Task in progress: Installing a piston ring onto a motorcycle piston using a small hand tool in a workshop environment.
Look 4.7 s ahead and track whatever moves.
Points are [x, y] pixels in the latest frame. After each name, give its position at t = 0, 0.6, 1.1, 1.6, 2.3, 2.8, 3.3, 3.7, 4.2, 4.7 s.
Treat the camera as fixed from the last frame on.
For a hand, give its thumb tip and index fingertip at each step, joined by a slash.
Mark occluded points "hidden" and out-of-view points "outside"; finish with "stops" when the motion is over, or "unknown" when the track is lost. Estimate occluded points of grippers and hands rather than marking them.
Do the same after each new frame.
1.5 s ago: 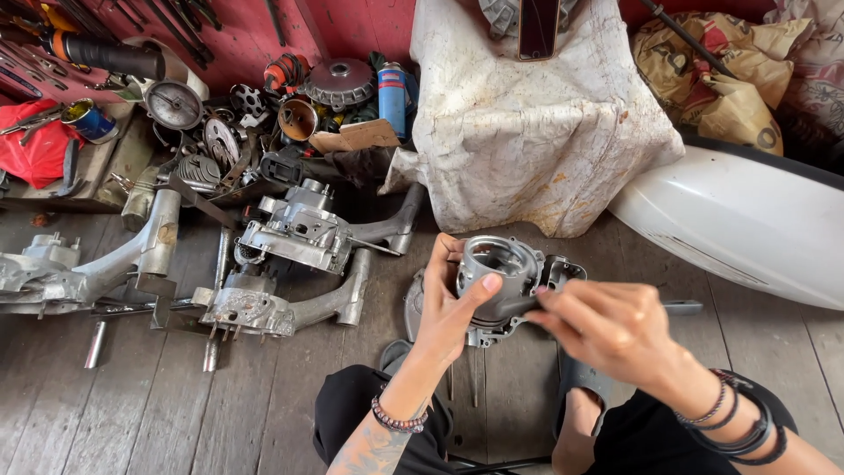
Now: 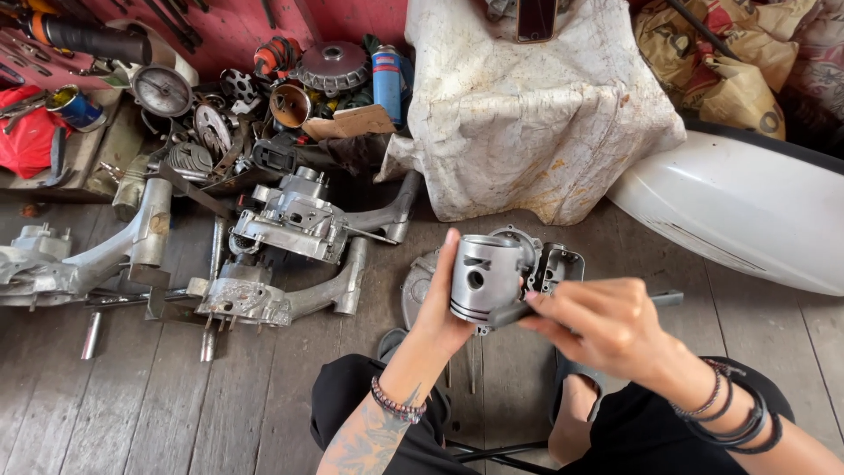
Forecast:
silver motorcycle piston: [485, 278] [495, 283] [483, 272] [493, 281] [502, 283] [507, 283] [502, 282] [477, 271] [496, 286] [493, 293]
long flat dark gray hand tool: [587, 306] [600, 295] [586, 301] [600, 295] [603, 257] [599, 265] [613, 250] [581, 281] [595, 281] [601, 274]
left hand: [456, 231]/[502, 238] [473, 232]/[500, 239] [457, 240]/[491, 241] [464, 249]/[491, 243] [495, 270]/[491, 242] [500, 277]/[491, 242] [481, 268]/[494, 247] [442, 226]/[504, 229] [475, 248]/[511, 232] [468, 243]/[508, 253]
right hand: [529, 308]/[535, 306] [539, 290]/[544, 292] [527, 302]/[535, 302] [537, 307]/[547, 304] [546, 293]/[555, 273] [536, 297]/[546, 282] [556, 272]/[570, 260] [525, 301]/[536, 296] [534, 291]/[543, 285] [542, 286]/[555, 279]

